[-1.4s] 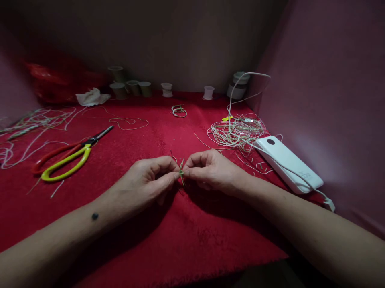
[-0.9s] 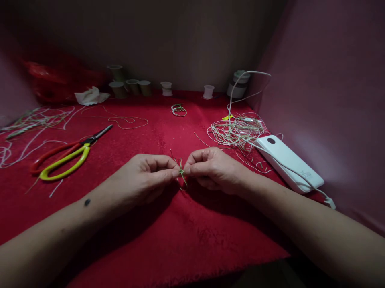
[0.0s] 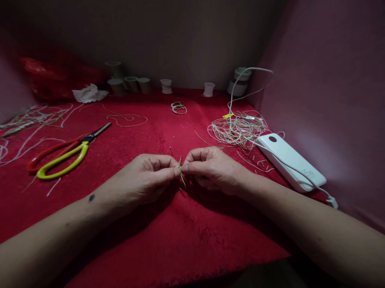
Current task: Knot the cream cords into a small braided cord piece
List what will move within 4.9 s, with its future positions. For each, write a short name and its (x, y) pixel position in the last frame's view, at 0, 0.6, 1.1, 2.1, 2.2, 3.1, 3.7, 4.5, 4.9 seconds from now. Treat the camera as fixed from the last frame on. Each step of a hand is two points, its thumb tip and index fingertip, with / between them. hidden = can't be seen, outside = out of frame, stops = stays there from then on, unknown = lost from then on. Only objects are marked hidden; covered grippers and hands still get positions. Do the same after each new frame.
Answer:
left hand: (184, 171)/(177, 181) (194, 175)/(178, 180) (183, 172)/(177, 179) (184, 172)/(177, 178) (185, 172)/(178, 179) (190, 177)/(179, 182) (190, 175)/(180, 184) (187, 178)/(184, 181) (185, 168)/(175, 183)
right hand: (178, 170)/(189, 171) (179, 169)/(189, 171) (183, 171)/(190, 172) (180, 170)/(187, 172) (180, 171)/(186, 173) (177, 167)/(187, 174) (183, 164)/(193, 170) (180, 167)/(190, 171) (181, 163)/(189, 168)

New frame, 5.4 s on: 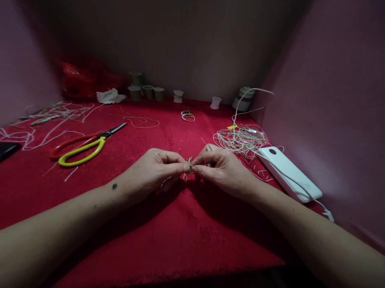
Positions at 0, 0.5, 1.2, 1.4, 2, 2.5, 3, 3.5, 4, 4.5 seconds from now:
left hand: (191, 166)/(186, 178) (193, 167)/(182, 182) (190, 170)/(187, 178) (185, 169)/(184, 173) (186, 173)/(185, 176) (193, 164)/(188, 177) (190, 166)/(186, 174) (189, 169)/(187, 178) (188, 163)/(186, 176) (186, 161)/(186, 168)
right hand: (190, 169)/(189, 171) (193, 163)/(193, 167) (189, 162)/(191, 169) (191, 160)/(193, 167) (189, 162)/(195, 167) (188, 163)/(193, 169) (185, 167)/(191, 171) (186, 168)/(191, 172) (187, 165)/(195, 175) (188, 165)/(197, 174)

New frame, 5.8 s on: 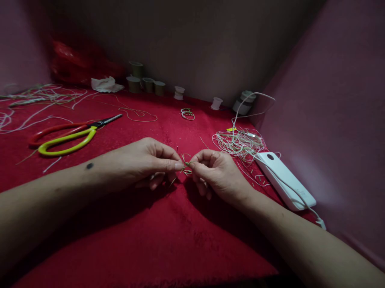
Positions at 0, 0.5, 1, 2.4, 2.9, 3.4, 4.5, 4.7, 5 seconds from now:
small braided cream cord piece: (187, 167) (191, 163) (190, 163) (193, 159) (192, 160) (193, 164) (187, 164) stops
left hand: (187, 167)/(181, 178) (190, 182)/(186, 193) (184, 169)/(182, 174) (181, 158)/(188, 150) (182, 155)/(189, 152) (181, 166)/(187, 161) (182, 162)/(180, 175) (182, 163)/(181, 175) (185, 166)/(183, 179)
right hand: (188, 165)/(192, 171) (191, 159)/(197, 168) (192, 157)/(196, 165) (194, 158)/(200, 165) (192, 160)/(198, 168) (193, 163)/(195, 168) (187, 163)/(191, 172) (187, 165)/(189, 171) (186, 166)/(188, 174)

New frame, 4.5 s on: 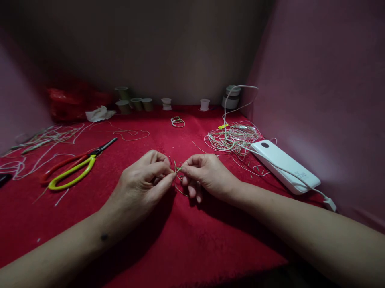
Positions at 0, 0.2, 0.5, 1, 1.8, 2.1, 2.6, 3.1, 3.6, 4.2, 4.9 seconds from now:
left hand: (172, 171)/(173, 184) (173, 172)/(174, 184) (175, 174)/(176, 187) (174, 175)/(174, 191) (176, 178)/(177, 190) (176, 179)/(177, 189) (178, 179)/(178, 187) (175, 178)/(176, 192) (179, 176)/(180, 188) (177, 174)/(176, 185) (169, 187)/(170, 196)
right hand: (180, 170)/(184, 178) (181, 172)/(182, 178) (180, 174)/(181, 181) (181, 174)/(181, 181) (180, 177)/(180, 182) stops

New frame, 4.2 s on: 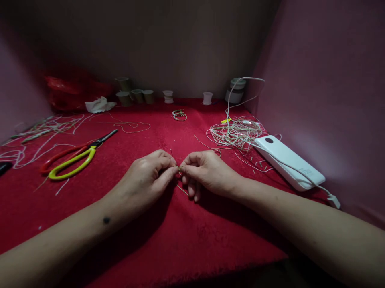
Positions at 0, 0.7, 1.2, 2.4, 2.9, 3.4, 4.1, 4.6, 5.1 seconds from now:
left hand: (178, 166)/(177, 178) (170, 180)/(171, 188) (167, 183)/(165, 191) (161, 183)/(156, 194) (177, 164)/(174, 174) unknown
right hand: (182, 170)/(180, 175) (183, 171)/(183, 178) (182, 170)/(182, 178) (182, 170)/(182, 175) (182, 163)/(184, 168) (181, 163)/(184, 170) (180, 165)/(183, 171) stops

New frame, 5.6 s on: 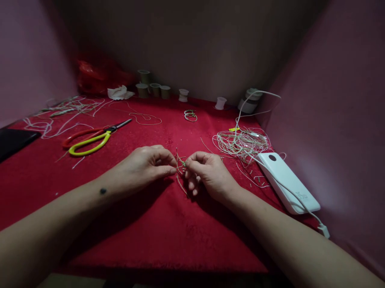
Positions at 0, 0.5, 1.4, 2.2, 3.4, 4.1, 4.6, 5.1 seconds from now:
left hand: (177, 168)/(175, 170) (178, 166)/(177, 172) (178, 166)/(176, 172) (182, 169)/(181, 175) (180, 172)/(180, 175) (183, 172)/(184, 183) (184, 175)/(183, 185) (178, 172)/(171, 186)

